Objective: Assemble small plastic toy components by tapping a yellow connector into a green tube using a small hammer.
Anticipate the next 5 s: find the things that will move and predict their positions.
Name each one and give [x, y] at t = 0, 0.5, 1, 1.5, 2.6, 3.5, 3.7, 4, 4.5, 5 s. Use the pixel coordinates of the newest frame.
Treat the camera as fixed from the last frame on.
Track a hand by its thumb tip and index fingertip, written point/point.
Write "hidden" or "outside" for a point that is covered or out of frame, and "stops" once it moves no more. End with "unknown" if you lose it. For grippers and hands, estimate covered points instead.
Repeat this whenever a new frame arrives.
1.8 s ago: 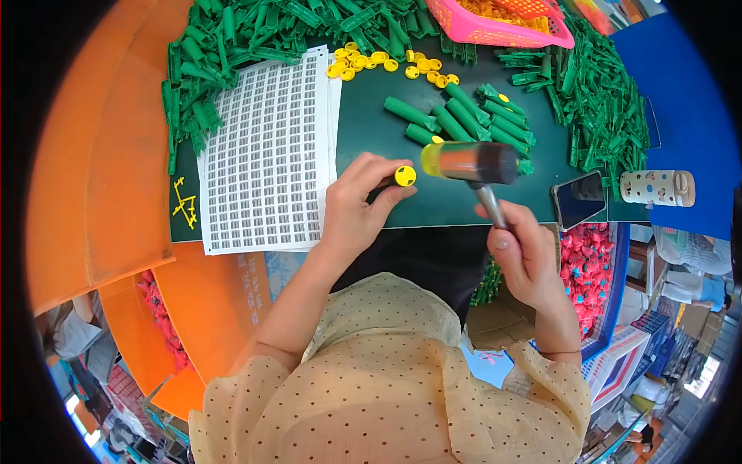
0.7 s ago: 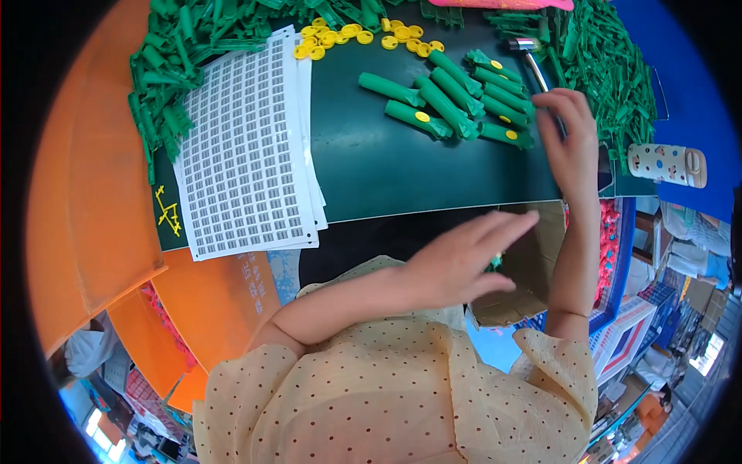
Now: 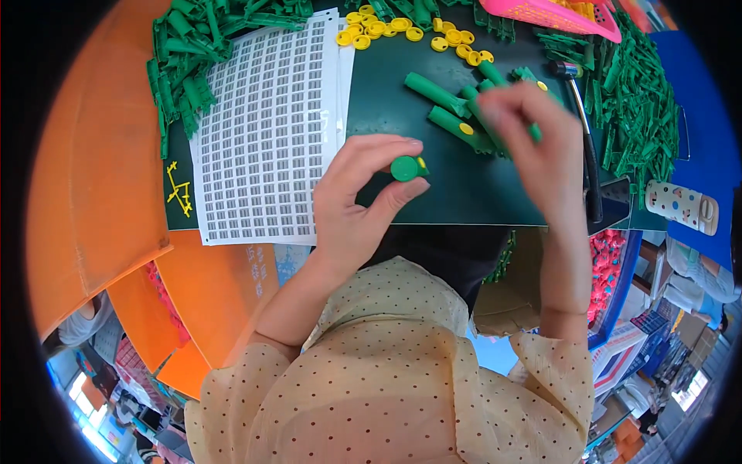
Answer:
small mallet with black handle: [583, 125] [583, 125] [583, 125] [583, 125] [583, 125] [583, 125] [583, 125] [573, 112] [612, 120] [578, 218]
green plastic tube: [405, 169] [423, 171] [421, 175] [422, 174] [417, 172] [416, 175] [417, 174] [411, 175] [425, 167] [424, 165]
yellow round connector: hidden [441, 49] [406, 160] [419, 167] [421, 167] [419, 171] [420, 168] [418, 171] [428, 165] [426, 164]
left hand: [423, 189]/[418, 148] [414, 181]/[413, 147] [413, 180]/[410, 148] [408, 181]/[409, 151] [411, 181]/[415, 150] [411, 183]/[416, 153] [412, 183]/[418, 152] [412, 183]/[420, 153] [420, 179]/[425, 151] [419, 179]/[422, 152]
right hand: [487, 115]/[484, 102] [444, 50]/[449, 45] [431, 166]/[404, 144] [419, 179]/[406, 150] [421, 190]/[417, 147] [432, 184]/[415, 154] [430, 186]/[415, 148] [565, 144]/[565, 123] [601, 150]/[609, 135] [577, 229]/[545, 197]

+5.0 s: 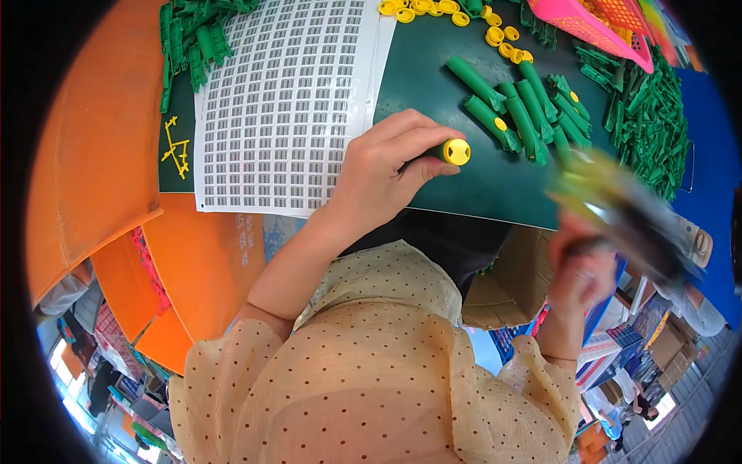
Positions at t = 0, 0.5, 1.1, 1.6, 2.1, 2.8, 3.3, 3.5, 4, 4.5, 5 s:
small mallet with black handle: [597, 232] [608, 154] stops
green plastic tube: [445, 152] [476, 183] hidden hidden hidden hidden hidden hidden hidden hidden hidden
yellow round connector: [457, 152] [486, 183] hidden hidden hidden hidden hidden hidden hidden hidden hidden
green plastic tube: [525, 129] [525, 129] [531, 132] [445, 145] [457, 144] [451, 148] [451, 148] [450, 146] [441, 146] [443, 154] [433, 108]
yellow round connector: hidden hidden hidden [509, 50] [481, 134] [463, 156] [463, 154] [462, 151] [447, 148] [444, 151] [437, 138]
left hand: [446, 166]/[457, 139] [477, 197]/[489, 168] [472, 190]/[489, 163] [449, 162]/[449, 133] [445, 161]/[458, 132] [445, 162]/[454, 134] [441, 164]/[451, 138] [439, 162]/[451, 134] [430, 155]/[443, 133] [438, 160]/[446, 138] [419, 146]/[440, 110]
right hand: [595, 243]/[566, 205] [610, 172]/[615, 154] [529, 154]/[541, 130] [498, 47]/[501, 31] [488, 149]/[479, 112] [463, 169]/[457, 137] [449, 170]/[463, 138] [447, 172]/[461, 133] [439, 168]/[454, 120] [442, 161]/[452, 127] [478, 162]/[456, 147]

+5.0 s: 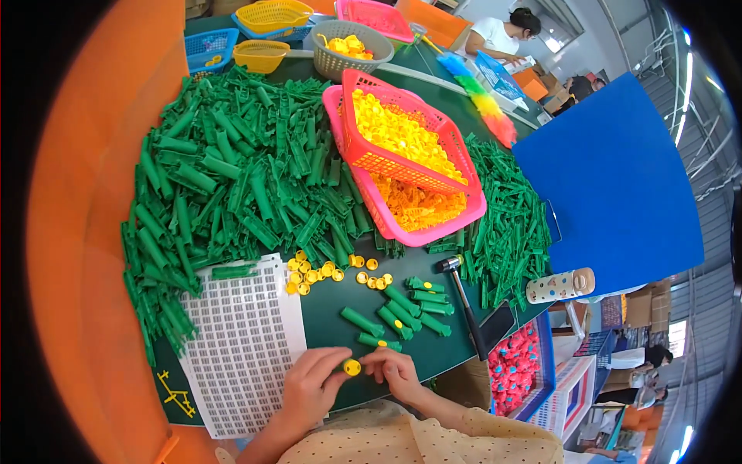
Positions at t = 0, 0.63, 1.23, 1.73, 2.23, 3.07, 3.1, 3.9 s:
green plastic tube: [345, 368] [341, 347] hidden hidden hidden hidden hidden [334, 321]
yellow round connector: [351, 368] [348, 347] [344, 352] [343, 348] [342, 343] hidden hidden [341, 319]
left hand: [343, 373]/[347, 354] [335, 348]/[341, 329] [330, 348]/[338, 334] [329, 347]/[336, 334] [339, 340]/[341, 326] [336, 340]/[337, 329] [337, 339]/[337, 326] [340, 329]/[341, 310]
right hand: [380, 363]/[364, 355] [341, 357]/[351, 340] [333, 356]/[343, 345] [333, 350]/[342, 341] [343, 350]/[347, 334] [340, 342]/[340, 332] [340, 341]/[340, 331] [461, 299]/[461, 289]

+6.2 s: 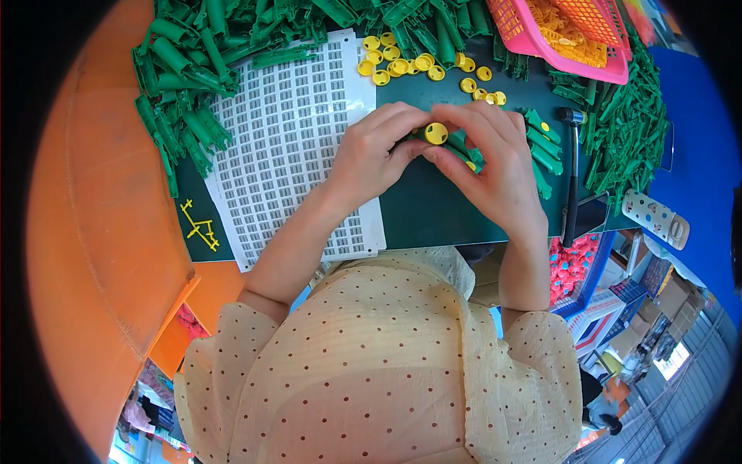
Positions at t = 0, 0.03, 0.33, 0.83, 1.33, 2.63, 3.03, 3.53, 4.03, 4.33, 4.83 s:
small mallet with black handle: [575, 168] [575, 168] [576, 156] [568, 171] [484, 184] [584, 178] stops
green plastic tube: [424, 135] [425, 134] [417, 134] [418, 132] [416, 134] [531, 245] hidden hidden hidden hidden hidden
yellow round connector: [436, 133] [435, 133] [429, 134] [430, 130] [429, 133] [555, 249] hidden hidden hidden hidden hidden
green plastic tube: [459, 141] [459, 141] [459, 141] [459, 141] [459, 141] [459, 141] [459, 141] [442, 122] [409, 126] [412, 126] [423, 134]
yellow round connector: hidden hidden hidden hidden hidden hidden hidden hidden [398, 68] [434, 79] [440, 135]
left hand: [424, 144]/[430, 121] [424, 144]/[431, 122] [424, 146]/[431, 122] [421, 144]/[432, 119] [424, 144]/[432, 120] [421, 168]/[427, 142] [403, 131]/[413, 119] [416, 131]/[415, 103] [418, 138]/[410, 112] [415, 138]/[413, 110] [420, 146]/[421, 120]
right hand: [441, 151]/[442, 122] [443, 151]/[443, 122] [570, 151]/[579, 142] [560, 181]/[554, 160] [476, 192]/[474, 159] [537, 248]/[548, 239] [509, 192]/[520, 179] [443, 137]/[448, 111] [407, 80]/[405, 65] [435, 100]/[438, 84] [438, 150]/[439, 121]

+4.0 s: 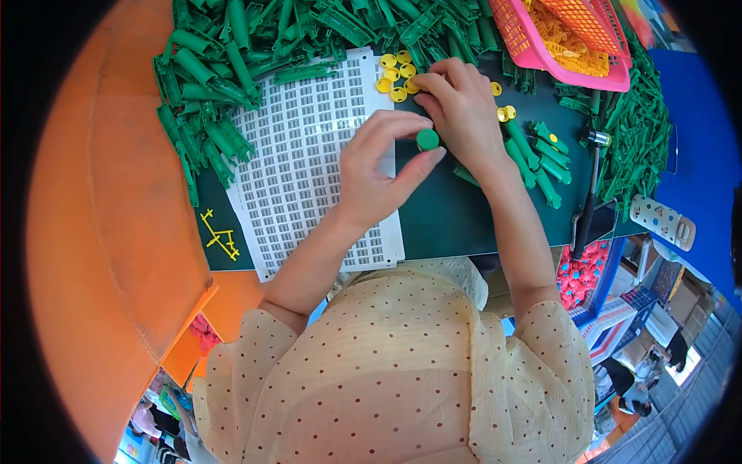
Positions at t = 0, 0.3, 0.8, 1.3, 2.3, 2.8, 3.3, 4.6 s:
yellow round connector: [414, 85] [449, 95] [456, 149] [448, 140] [446, 143] [444, 142] [443, 142] [436, 144]
right hand: [423, 96]/[420, 81] [450, 115]/[453, 101] [455, 164]/[455, 136] [451, 156]/[450, 126] [443, 161]/[443, 121] [443, 158]/[444, 130] [449, 157]/[446, 131] [577, 165]/[584, 153]

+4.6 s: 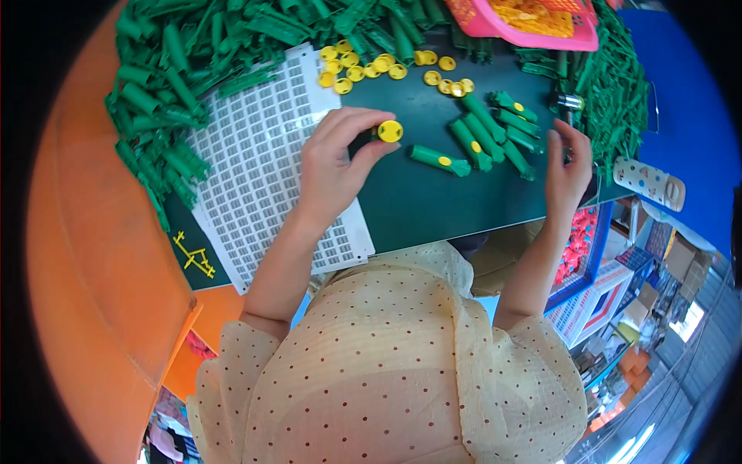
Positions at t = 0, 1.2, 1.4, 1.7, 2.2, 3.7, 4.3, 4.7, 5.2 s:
small mallet with black handle: [570, 145] [506, 159] [546, 150] [566, 150] [551, 153] stops
green plastic tube: [379, 132] [382, 129] [384, 130] [379, 131] [408, 172] hidden hidden hidden hidden
yellow round connector: [391, 131] [394, 127] [395, 128] [389, 128] [423, 172] hidden hidden hidden hidden
green plastic tube: [439, 160] [439, 160] [439, 160] [439, 160] hidden [388, 132] stops
yellow round connector: [432, 78] [432, 78] [432, 78] [432, 78] [432, 78] [432, 78] [420, 79] [410, 107] [395, 130]
left hand: [389, 146]/[390, 119] [393, 142]/[390, 118] [395, 142]/[392, 118] [393, 148]/[390, 120] [410, 184]/[412, 152] [397, 150]/[392, 121] [388, 143]/[389, 116] stops
right hand: [551, 134]/[557, 120] [498, 175]/[501, 123] [541, 158]/[543, 125] [560, 152]/[569, 139] [406, 192]/[420, 157] [446, 93]/[448, 80] [428, 92]/[431, 82] [418, 126]/[415, 110] [406, 145]/[404, 124]

